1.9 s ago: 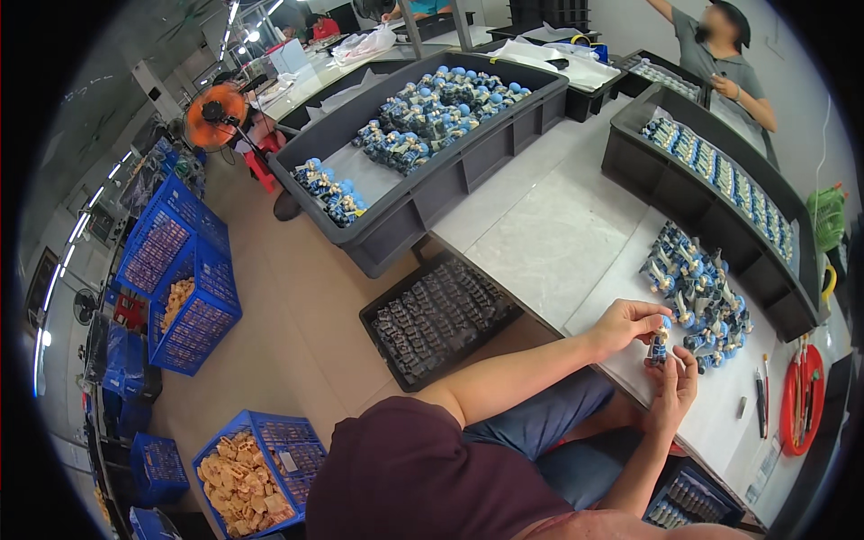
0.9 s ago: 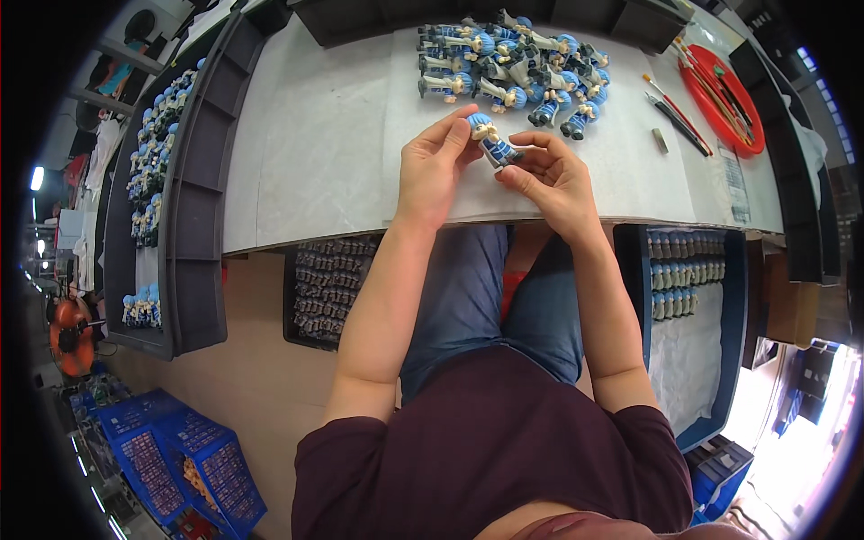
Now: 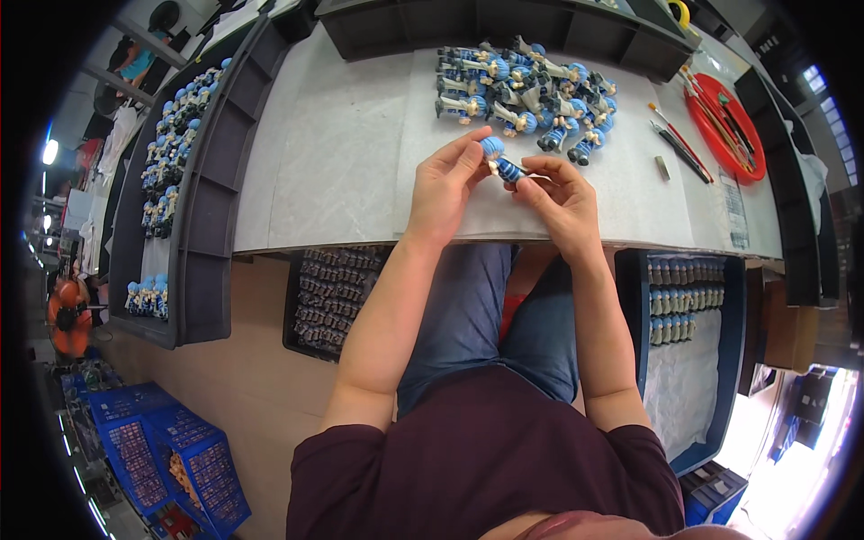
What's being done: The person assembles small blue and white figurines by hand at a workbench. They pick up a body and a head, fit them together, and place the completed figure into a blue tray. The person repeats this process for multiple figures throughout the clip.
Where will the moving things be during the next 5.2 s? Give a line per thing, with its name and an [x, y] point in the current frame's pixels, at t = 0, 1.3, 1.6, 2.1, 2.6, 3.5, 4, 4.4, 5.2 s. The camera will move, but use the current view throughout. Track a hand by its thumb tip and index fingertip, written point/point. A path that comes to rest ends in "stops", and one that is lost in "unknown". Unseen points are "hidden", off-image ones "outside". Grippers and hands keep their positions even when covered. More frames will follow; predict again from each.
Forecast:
blue-haired caped figurine: [502, 161] [488, 168] [502, 160] [513, 161] [514, 160] [479, 172] [726, 339] [713, 328] [708, 324]
left hand: [476, 146]/[489, 132] [505, 146]/[509, 131] [502, 151]/[502, 125] [487, 152]/[487, 119] [485, 149]/[487, 125] [460, 143]/[470, 149] [473, 138]/[479, 148] [468, 140]/[474, 148] [478, 153]/[480, 151]
right hand: [516, 188]/[523, 164] [535, 177]/[538, 154] [534, 186]/[548, 149] [519, 184]/[535, 147] [521, 182]/[535, 150] [541, 209]/[558, 193] [703, 332]/[708, 331] [693, 328]/[696, 322] [685, 332]/[691, 329]

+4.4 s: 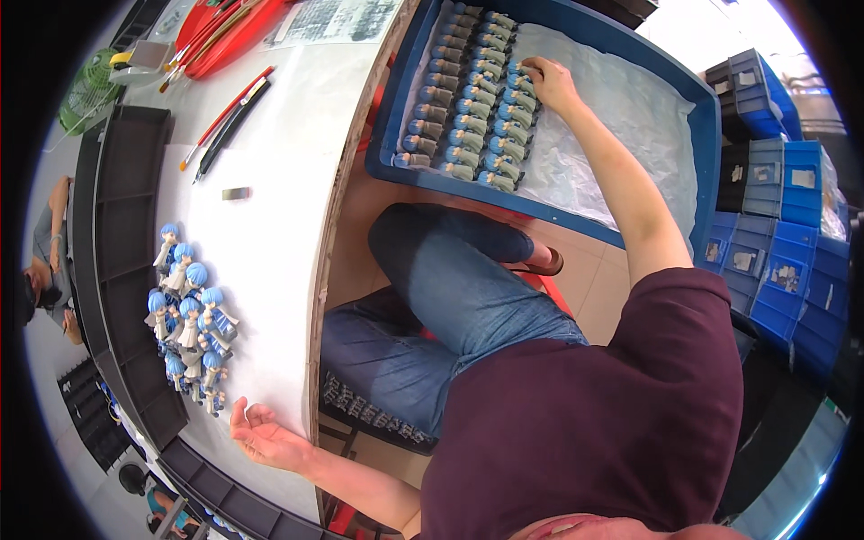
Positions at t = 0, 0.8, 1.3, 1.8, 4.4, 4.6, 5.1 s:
blue-haired caped figurine: [520, 84] [524, 82] [515, 123] [447, 254] [416, 242] [526, 61] [528, 70]
left hand: [231, 436]/[240, 404] [242, 410]/[241, 398] [338, 356]/[321, 347] [448, 258]/[427, 231] [423, 301]/[388, 275] [417, 313]/[385, 286] [433, 315]/[414, 294]
right hand: [531, 70]/[524, 62] [530, 87]/[531, 75] [534, 129]/[532, 115] [476, 238]/[470, 220] [450, 223]/[436, 201] [529, 73]/[531, 59] [530, 66]/[537, 59]

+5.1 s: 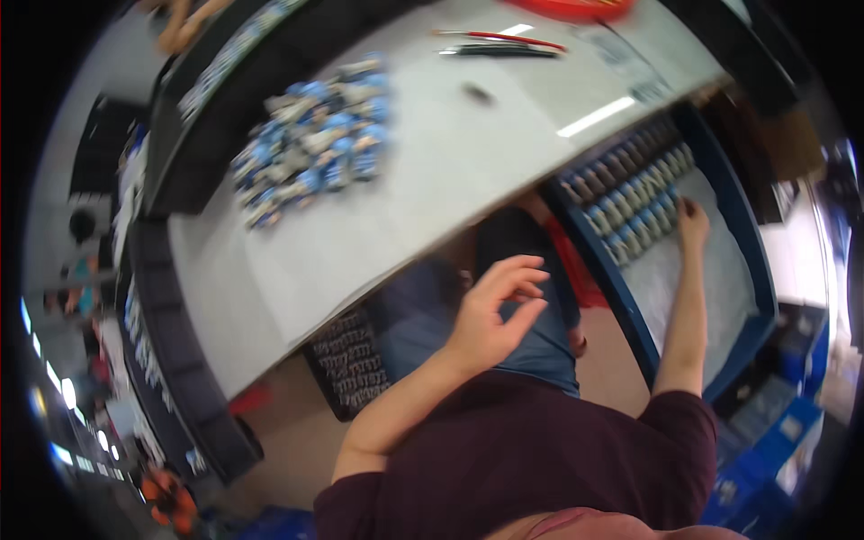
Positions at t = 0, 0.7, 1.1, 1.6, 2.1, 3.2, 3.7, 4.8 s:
blue-haired caped figurine: hidden [369, 151] [407, 130] [321, 260] [311, 257] [309, 248] [308, 243] [306, 240]
left hand: [534, 304]/[541, 278] [329, 239]/[320, 221] [331, 236]/[327, 217] [293, 242]/[305, 217] [284, 253]/[295, 227] [280, 245]/[289, 222] [283, 247]/[287, 222] [297, 255]/[278, 226]
right hand: [677, 199]/[684, 197] [385, 172]/[367, 132] [402, 147]/[398, 118] [349, 279]/[309, 254] [332, 261]/[321, 237] [330, 248]/[319, 230] [334, 256]/[319, 218] [332, 250]/[318, 202]

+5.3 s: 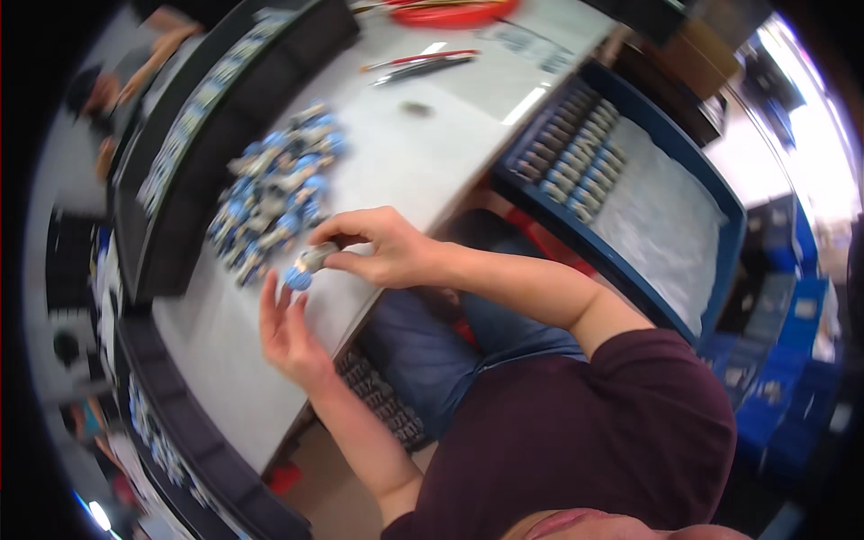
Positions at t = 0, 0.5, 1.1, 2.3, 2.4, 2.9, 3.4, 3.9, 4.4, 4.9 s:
blue-haired caped figurine: [309, 265] [639, 135] [629, 147] hidden hidden hidden hidden hidden hidden hidden
blue-haired caped figurine: hidden hidden hidden [280, 194] [300, 255] [301, 282] stops
left hand: [292, 303]/[271, 278] [290, 307]/[275, 286] [298, 298]/[285, 279] [310, 283]/[302, 262] [298, 285]/[293, 260] [273, 296]/[274, 273] [263, 295]/[264, 269] [264, 295]/[266, 269] stops
right hand: [337, 259]/[321, 235] [638, 140]/[646, 136] [629, 143]/[639, 141] [286, 221]/[252, 187] [300, 273]/[276, 234] [312, 266]/[305, 270] [310, 274]/[300, 272] [315, 295]/[298, 272] stops

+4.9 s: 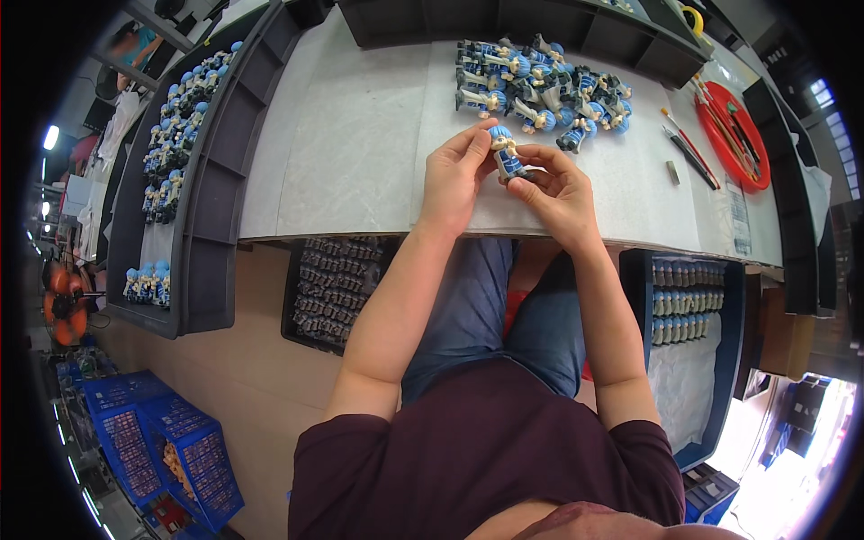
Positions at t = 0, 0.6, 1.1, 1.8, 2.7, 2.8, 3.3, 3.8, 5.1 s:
blue-haired caped figurine: [506, 154] [367, 94] [138, 178] hidden hidden hidden hidden hidden hidden
blue-haired caped figurine: hidden hidden hidden hidden [513, 58] [513, 59] [515, 158] [507, 155] [510, 154]
left hand: [484, 132]/[498, 123] [374, 97]/[353, 46] [138, 183]/[128, 179] [140, 183]/[141, 173] [513, 58]/[526, 44] [514, 59]/[526, 44] [500, 141]/[509, 129] [488, 132]/[498, 123] [487, 147]/[495, 119]
right hand: [512, 185]/[519, 151] [529, 187]/[535, 151] [532, 183]/[535, 157] [525, 187]/[529, 165] [511, 174]/[514, 154] [517, 167]/[524, 141] [519, 173]/[515, 153] [528, 168]/[520, 148] [511, 179]/[536, 137]

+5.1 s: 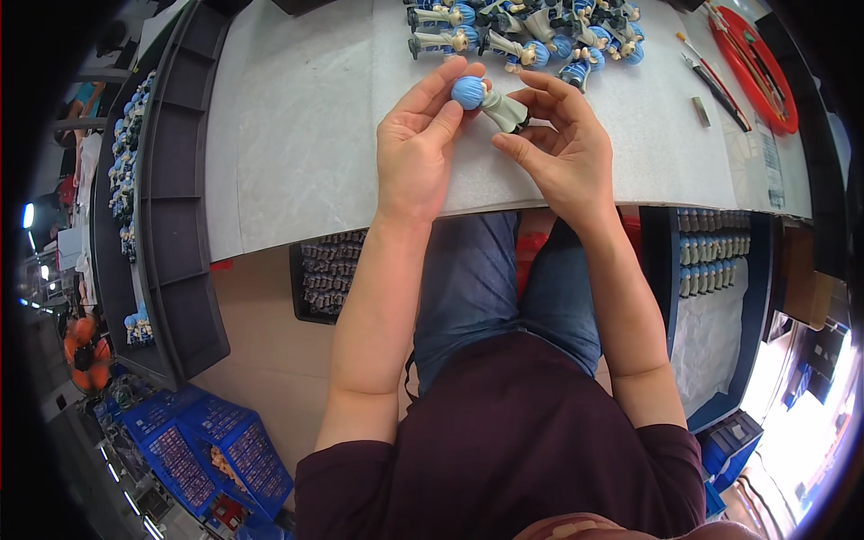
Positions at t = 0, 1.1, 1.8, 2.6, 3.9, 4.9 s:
blue-haired caped figurine: [490, 104] [761, 280] [742, 273] hidden hidden hidden
blue-haired caped figurine: [581, 67] hidden hidden [573, 81] [493, 105] [503, 105]
left hand: [457, 100]/[463, 61] [400, 89]/[415, 74] [418, 103]/[423, 86] [578, 104]/[561, 81] [461, 83]/[471, 63] unknown
right hand: [497, 136]/[522, 77] [759, 282]/[763, 286] [747, 275]/[750, 277] [603, 108]/[614, 81] [526, 130]/[523, 77] [516, 142]/[520, 81]

